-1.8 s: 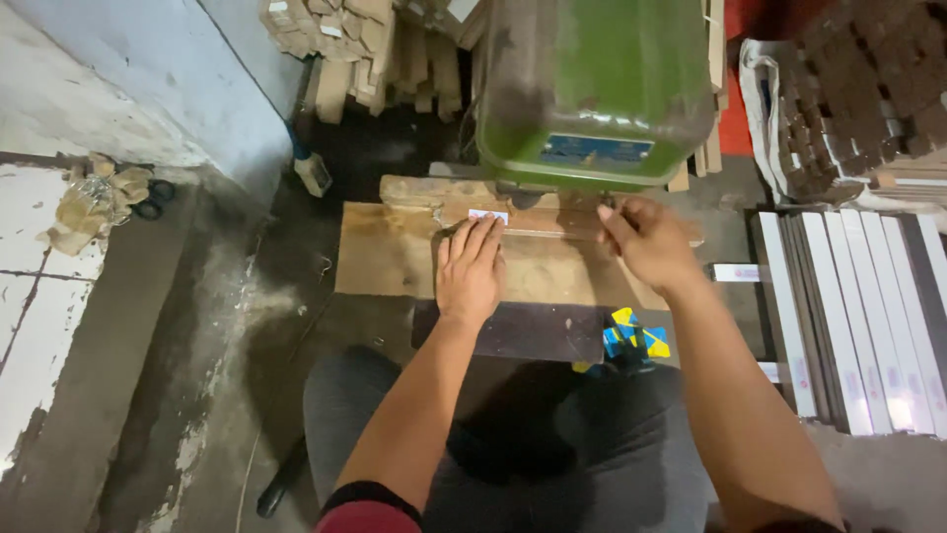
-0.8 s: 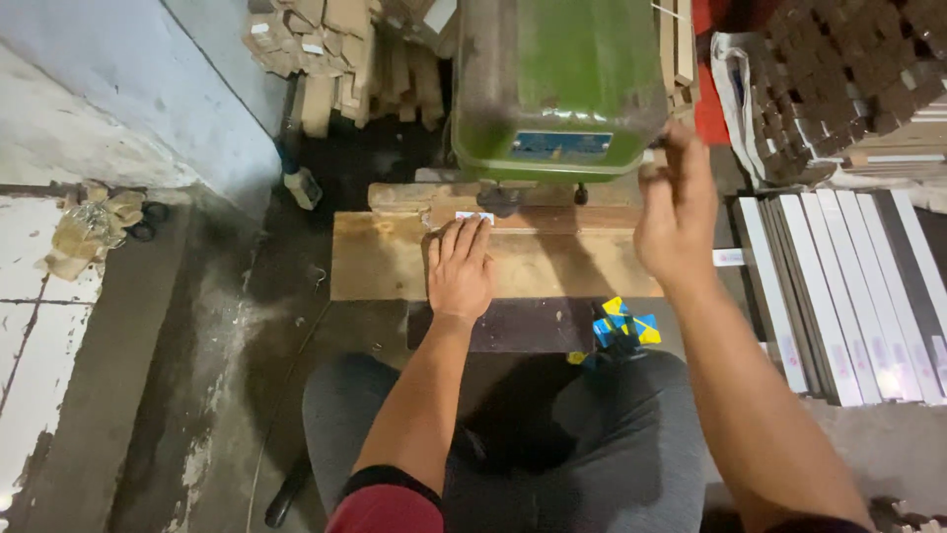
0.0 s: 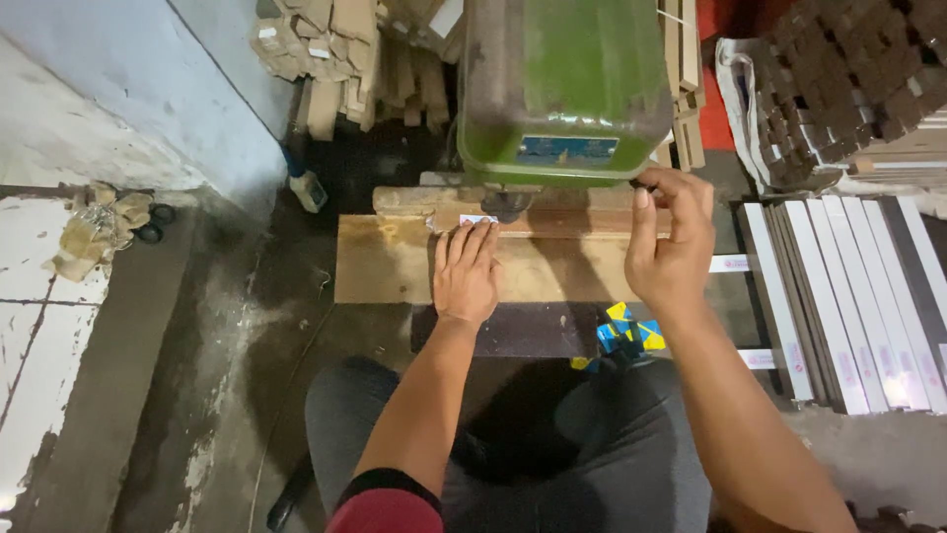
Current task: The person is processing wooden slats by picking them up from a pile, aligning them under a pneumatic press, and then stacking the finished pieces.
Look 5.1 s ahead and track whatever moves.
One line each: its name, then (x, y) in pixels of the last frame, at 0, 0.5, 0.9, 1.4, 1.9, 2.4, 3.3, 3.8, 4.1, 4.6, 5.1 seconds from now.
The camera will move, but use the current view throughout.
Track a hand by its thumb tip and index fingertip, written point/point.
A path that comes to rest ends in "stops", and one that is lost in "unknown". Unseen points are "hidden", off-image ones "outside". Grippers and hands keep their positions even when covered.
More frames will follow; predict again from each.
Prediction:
brown wooden slat with white label: (562, 224) (561, 223) (562, 222) (560, 222) (562, 221) (559, 221) (561, 221) (561, 222) (559, 221) (615, 230) (613, 223)
press feed handle with black knobs: (642, 182) (656, 171) (668, 155) (675, 142) (598, 213) (604, 214) stops
left hand: (492, 260)/(496, 225) (494, 259)/(495, 224) (491, 259)/(495, 226) (490, 259)/(495, 226) (495, 262)/(495, 223) (493, 258)/(496, 226) (492, 261)/(495, 227) (486, 254)/(492, 224) (438, 228)/(427, 224) (482, 237)/(485, 226) (482, 223)/(476, 218)
right hand: (649, 192)/(640, 175) (658, 176)/(650, 160) (670, 155)/(657, 135) (683, 129)/(662, 110) (643, 87)/(655, 45) (618, 147)/(610, 159) (634, 210)/(608, 235) (692, 236)/(704, 250) (681, 223)/(682, 230) (739, 235)/(731, 240) (725, 231)/(725, 233)

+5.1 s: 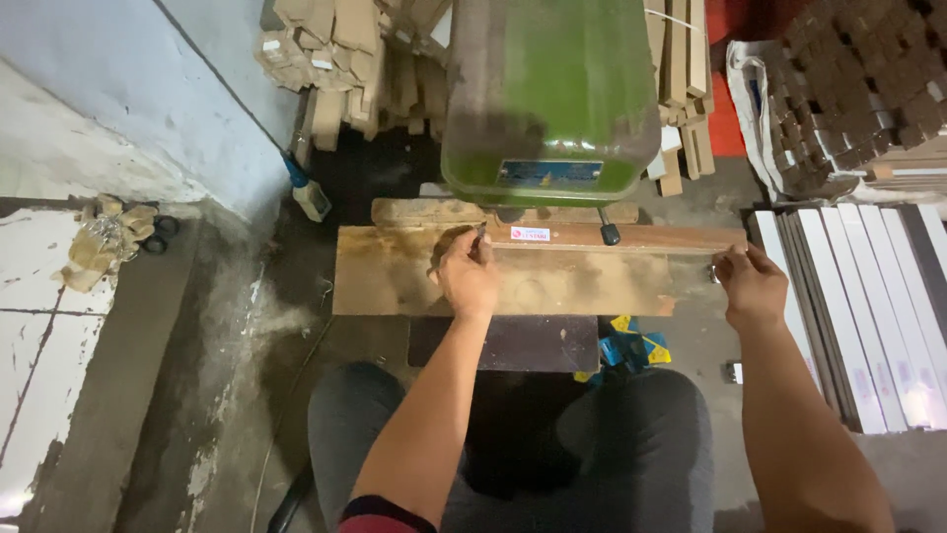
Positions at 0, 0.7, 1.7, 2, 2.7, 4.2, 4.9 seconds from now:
left hand: (483, 237)/(477, 233) (485, 171)/(487, 176) (428, 163)/(417, 133) (486, 238)/(477, 228) (484, 245)/(479, 234) (488, 244)/(484, 236) (488, 244)/(485, 241)
right hand: (734, 246)/(735, 248) (726, 254)/(739, 248) (730, 246)/(731, 248) (733, 245)/(734, 246) (720, 254)/(751, 247) (637, 254)/(662, 237) (554, 254)/(577, 241)

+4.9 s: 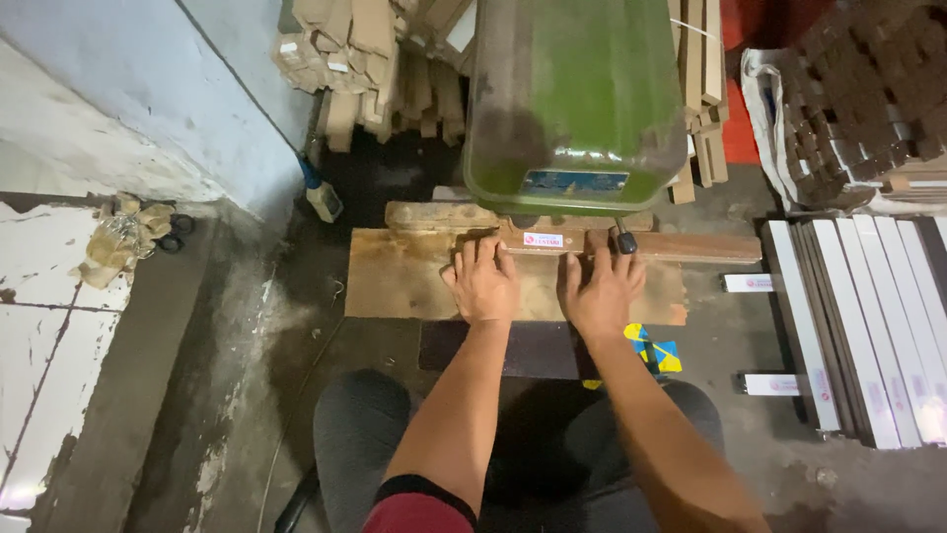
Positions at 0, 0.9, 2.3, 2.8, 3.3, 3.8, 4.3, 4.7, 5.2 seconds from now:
left hand: (501, 247)/(497, 244) (459, 213)/(459, 207) (501, 139)/(510, 120) (495, 147)/(498, 137) (498, 161)/(507, 146) (499, 144)/(511, 145) (493, 150)/(508, 138) (501, 154)/(504, 135) (493, 157)/(503, 147)

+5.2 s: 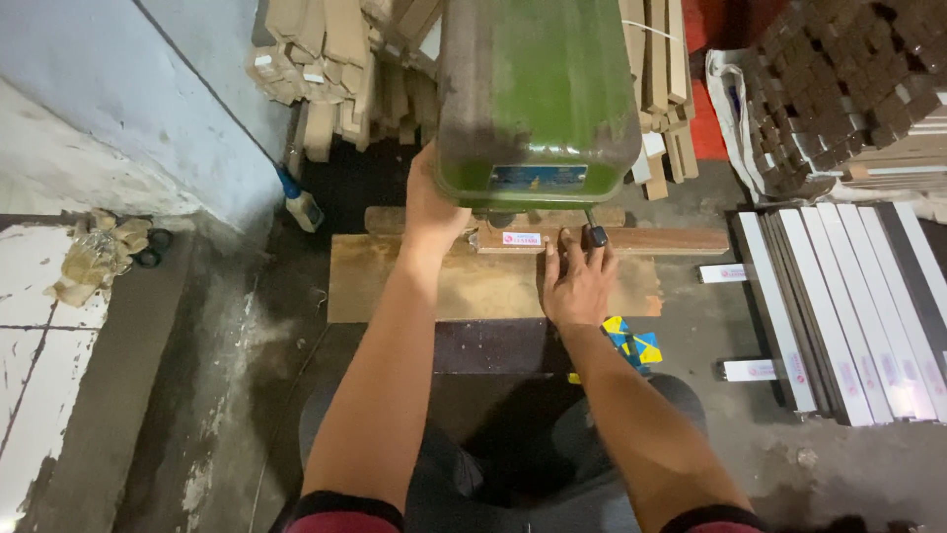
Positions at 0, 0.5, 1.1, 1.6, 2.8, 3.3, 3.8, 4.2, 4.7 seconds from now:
press feed handle with black knobs: (596, 234) (596, 234) (596, 234) (596, 234) hidden (625, 210) (651, 151) (621, 209) (620, 208)
left hand: (470, 160)/(479, 150) (481, 156)/(483, 139) (481, 244)/(467, 243) (483, 243)/(469, 247) (484, 243)/(475, 243) stops
right hand: (549, 247)/(563, 233) (549, 246)/(564, 234) (549, 249)/(565, 232) (553, 249)/(564, 233) (575, 214)/(568, 233) (621, 80)/(612, 65) (649, 162)/(646, 129) (621, 232)/(624, 205) (626, 223)/(624, 204)

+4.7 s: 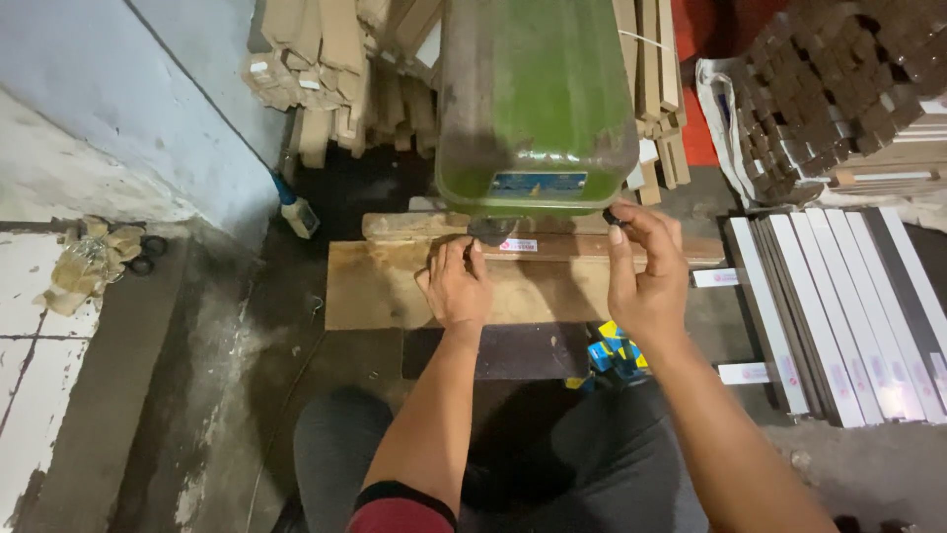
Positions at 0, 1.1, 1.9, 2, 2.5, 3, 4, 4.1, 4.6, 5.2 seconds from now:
brown wooden slat with white label: (601, 247) (600, 244) (600, 246) (601, 244) (500, 263) (435, 248) stops
press feed handle with black knobs: (613, 216) hidden (593, 241) (593, 241) (593, 241) (593, 241) (593, 241) (593, 241) (612, 182) (641, 92)
left hand: (476, 246)/(470, 246) (478, 251)/(472, 255) (479, 251)/(470, 256) (477, 249)/(471, 255) (365, 275)/(362, 268) (304, 256)/(299, 255) (477, 260)/(475, 245) (474, 258)/(472, 247) (476, 260)/(475, 243) (459, 260)/(474, 241)
right hand: (619, 231)/(617, 212) (602, 167)/(599, 134) (716, 249)/(719, 251) (718, 248)/(719, 250) (627, 271)/(619, 275) (557, 253)/(553, 250) (570, 259)/(568, 256) (578, 253)/(574, 257) (573, 222)/(574, 222) (636, 87)/(626, 78)

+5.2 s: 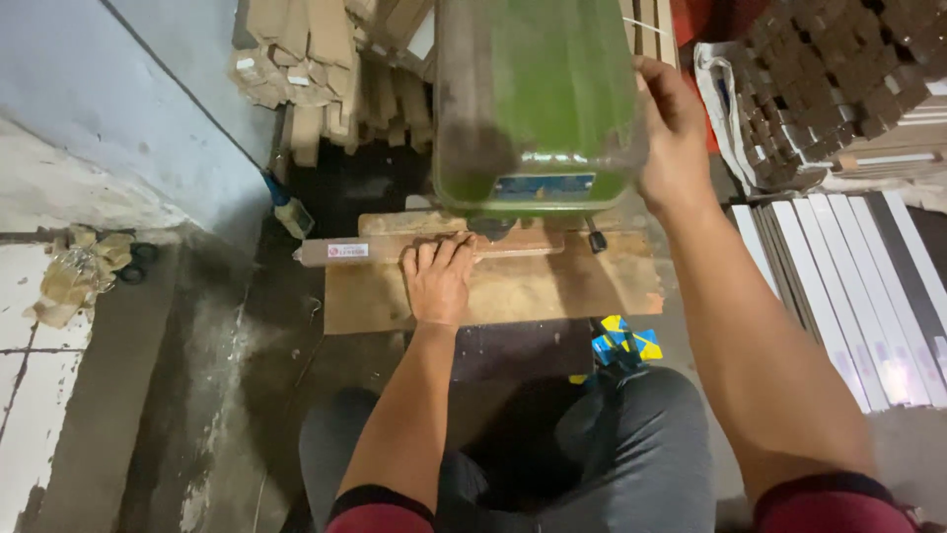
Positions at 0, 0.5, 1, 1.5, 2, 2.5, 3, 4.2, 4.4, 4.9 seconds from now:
brown wooden slat with white label: (432, 247) (433, 249) (434, 247) (436, 248) (436, 248) (440, 244) (380, 252) stops
press feed handle with black knobs: (641, 83) (620, 214) (618, 213) (642, 134) (610, 196) (592, 231) (592, 231) (578, 217) (616, 86) (623, 83)
left hand: (457, 260)/(471, 241) (474, 257)/(466, 252) (476, 257)/(467, 252) (474, 258)/(473, 250) (471, 259)/(473, 245) (334, 259)/(295, 254) (269, 278)/(240, 271) (484, 281)/(482, 247) stops
right hand: (636, 79)/(625, 68) (630, 235)/(622, 211) (621, 229)/(621, 206) (649, 133)/(651, 130) (587, 156)/(594, 146) (566, 249)/(564, 248) (508, 252)/(508, 254) (587, 226)/(574, 242) (577, 163)/(564, 167) (641, 117)/(627, 72)

